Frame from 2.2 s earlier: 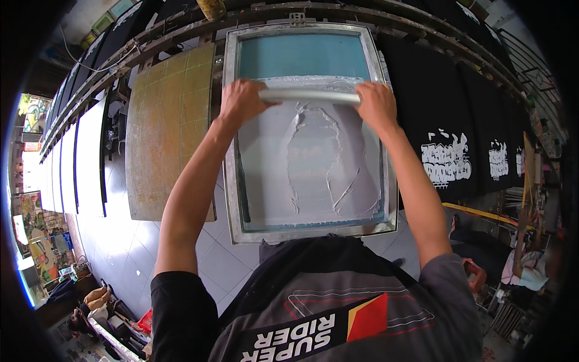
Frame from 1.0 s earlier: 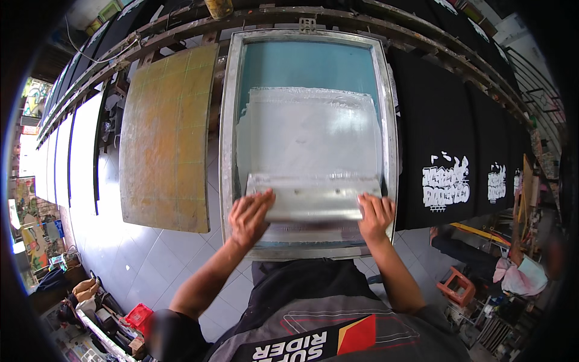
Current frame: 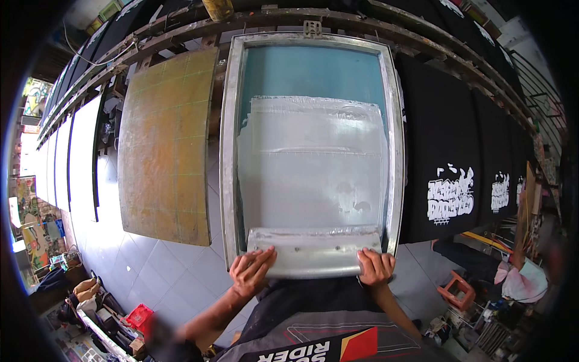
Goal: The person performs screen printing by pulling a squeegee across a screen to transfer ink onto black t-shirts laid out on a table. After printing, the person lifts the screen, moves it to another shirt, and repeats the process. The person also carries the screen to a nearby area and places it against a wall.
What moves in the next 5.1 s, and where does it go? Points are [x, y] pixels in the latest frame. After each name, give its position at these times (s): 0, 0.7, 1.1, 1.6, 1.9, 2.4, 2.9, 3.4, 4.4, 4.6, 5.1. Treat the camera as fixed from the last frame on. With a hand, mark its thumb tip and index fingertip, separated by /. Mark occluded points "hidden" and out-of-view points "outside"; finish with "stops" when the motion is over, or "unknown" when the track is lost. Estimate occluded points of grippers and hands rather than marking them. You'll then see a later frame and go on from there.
metal squeegee: [315, 256] [318, 168] [312, 260] [312, 256] [313, 259] [328, 267] [408, 280] [430, 265] [437, 243] [437, 241] [440, 240]
aluminum-framed printing screen: [313, 150] [313, 150] [313, 150] [314, 154] [314, 153] [331, 155] [432, 192] [433, 178] [428, 158] [429, 157] [441, 165]
left hand: [265, 266]/[273, 253] [263, 178]/[253, 161] [264, 277]/[278, 263] [226, 246]/[227, 255] [219, 237]/[219, 257] [243, 234]/[243, 241] [377, 253]/[361, 248] [393, 246]/[378, 245] [398, 222]/[386, 224] [398, 220]/[386, 222] [417, 237]/[410, 231]
right hand: [363, 254]/[361, 252] [380, 184]/[379, 173] [361, 268]/[354, 261] [396, 235]/[400, 229] [402, 228]/[399, 225] [417, 227]/[409, 229] [468, 260]/[457, 267] [481, 234]/[473, 235] [478, 206]/[474, 209] [476, 206]/[475, 205] [460, 252]/[464, 240]

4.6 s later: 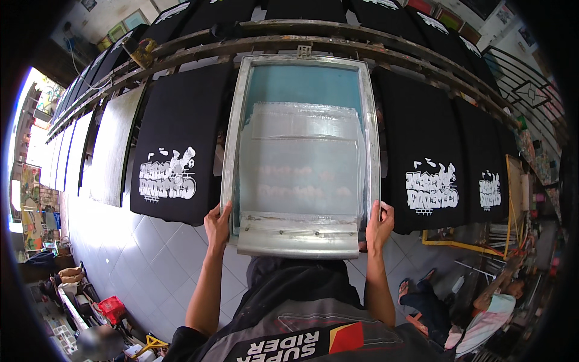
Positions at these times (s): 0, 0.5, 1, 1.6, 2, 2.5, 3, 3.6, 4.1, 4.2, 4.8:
metal squeegee: [299, 239] [297, 236] [300, 223] [305, 219] [317, 127] [301, 211] [302, 237] [306, 155] [303, 243] [302, 249] [308, 140]
left hand: [229, 203]/[229, 207] [234, 217]/[225, 210] [260, 229]/[262, 211] [254, 218]/[264, 208] [270, 127]/[276, 120] [252, 217]/[262, 203] [254, 247]/[263, 231] [261, 160]/[265, 145] [255, 250]/[263, 234] [257, 257]/[264, 240] [263, 148]/[265, 131]
right hand: [374, 203]/[378, 203] [337, 259]/[336, 241] [348, 228]/[344, 215] [355, 219]/[353, 214] [358, 134]/[359, 128] [350, 214]/[349, 211] [353, 238]/[350, 235] [350, 152]/[350, 147] [352, 242]/[350, 237] [351, 248]/[347, 244] [352, 148]/[353, 137]

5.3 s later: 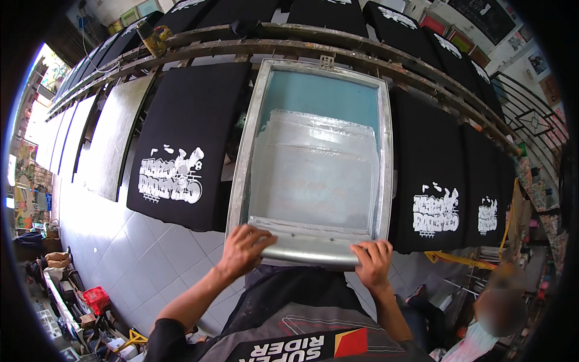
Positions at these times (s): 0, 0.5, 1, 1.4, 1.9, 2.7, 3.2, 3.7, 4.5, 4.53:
metal squeegee: [312, 246] [305, 251] [309, 252] [318, 256] [363, 276] [318, 232] [317, 229] stops
aluminum-framed printing screen: [317, 158] [317, 158] [316, 164] [327, 161] [395, 187] [324, 138] [324, 138] [322, 135] [326, 140] [326, 139]
left hand: [257, 251]/[274, 235] [247, 241]/[234, 228] [228, 211]/[229, 230] [245, 210]/[242, 214] [319, 228]/[305, 218] [249, 193]/[239, 194] [247, 183]/[241, 189] [251, 130]/[248, 143] [253, 132]/[252, 152] [253, 132]/[252, 152]
right hand: [359, 256]/[354, 244] [366, 260]/[378, 242] [392, 221]/[392, 222] [405, 222]/[398, 227] [444, 265]/[430, 277] [400, 200]/[394, 208] [392, 194]/[394, 199] [397, 147]/[394, 155] stops

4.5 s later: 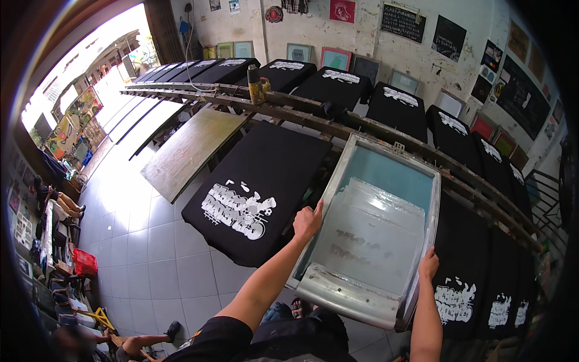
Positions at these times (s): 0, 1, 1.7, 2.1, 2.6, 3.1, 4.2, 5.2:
metal squeegee: [348, 297] [345, 294] [345, 293] [343, 292] [341, 293] [338, 293] [349, 306] [436, 339]
aluminum-framed printing screen: [375, 226] [373, 223] [372, 225] [371, 226] [371, 225] [372, 227] [388, 236] [453, 277]
left hand: [322, 201]/[313, 217] [318, 197]/[306, 212] [319, 197]/[306, 211] [315, 195]/[302, 208] [314, 194]/[300, 208] [310, 190]/[294, 209] [299, 220]/[296, 237] [414, 292]/[404, 293]
right hand: [433, 245]/[427, 254] [430, 245]/[425, 251] [430, 244]/[425, 251] [429, 244]/[423, 251] [427, 244]/[420, 251] [428, 244]/[419, 250] [421, 274]/[422, 276] [482, 306]/[476, 308]

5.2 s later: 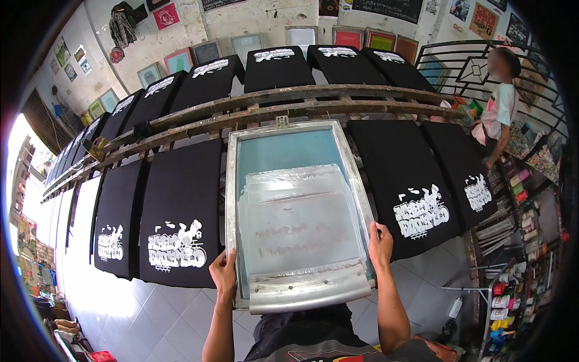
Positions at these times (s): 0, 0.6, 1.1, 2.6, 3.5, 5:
metal squeegee: [309, 289] [310, 290] [299, 287] [299, 190] [310, 283] [307, 268]
left hand: [234, 249]/[233, 253] [239, 249]/[233, 247] [226, 249]/[226, 247] [264, 194]/[263, 187] [267, 301]/[272, 281] [268, 282]/[272, 264]
right hand: [372, 222]/[374, 225] [372, 226]/[375, 226] [341, 286]/[341, 260] [340, 184]/[337, 180] [355, 273]/[352, 269] [350, 257]/[347, 254]

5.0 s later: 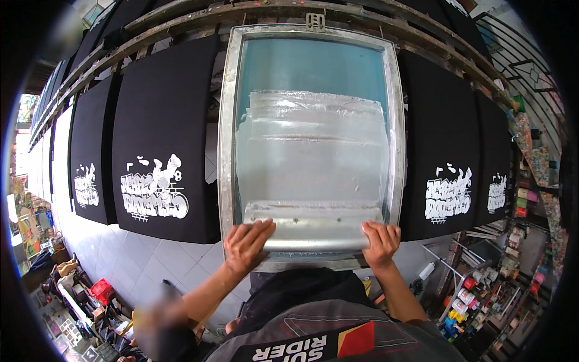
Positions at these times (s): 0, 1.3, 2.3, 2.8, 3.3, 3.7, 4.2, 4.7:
metal squeegee: [315, 230] [311, 245] [338, 264] [409, 272] [429, 253] [435, 238] [438, 239] [440, 237]
aluminum-framed printing screen: [313, 145] [313, 145] [350, 164] [443, 198] [444, 178] [442, 160] [445, 159] [439, 157]
left hand: [265, 244]/[272, 225] [240, 242]/[218, 227] [256, 230]/[253, 225] [384, 242]/[370, 236] [392, 230]/[376, 226] [392, 214]/[379, 212] [401, 215]/[388, 210] [384, 212]/[372, 205]
right hand: [367, 229]/[366, 225] [377, 253]/[394, 236] [426, 225]/[415, 225] [470, 255]/[459, 255] [481, 226]/[470, 224] [481, 205]/[472, 209] [478, 205]/[472, 205] [470, 219]/[481, 206]

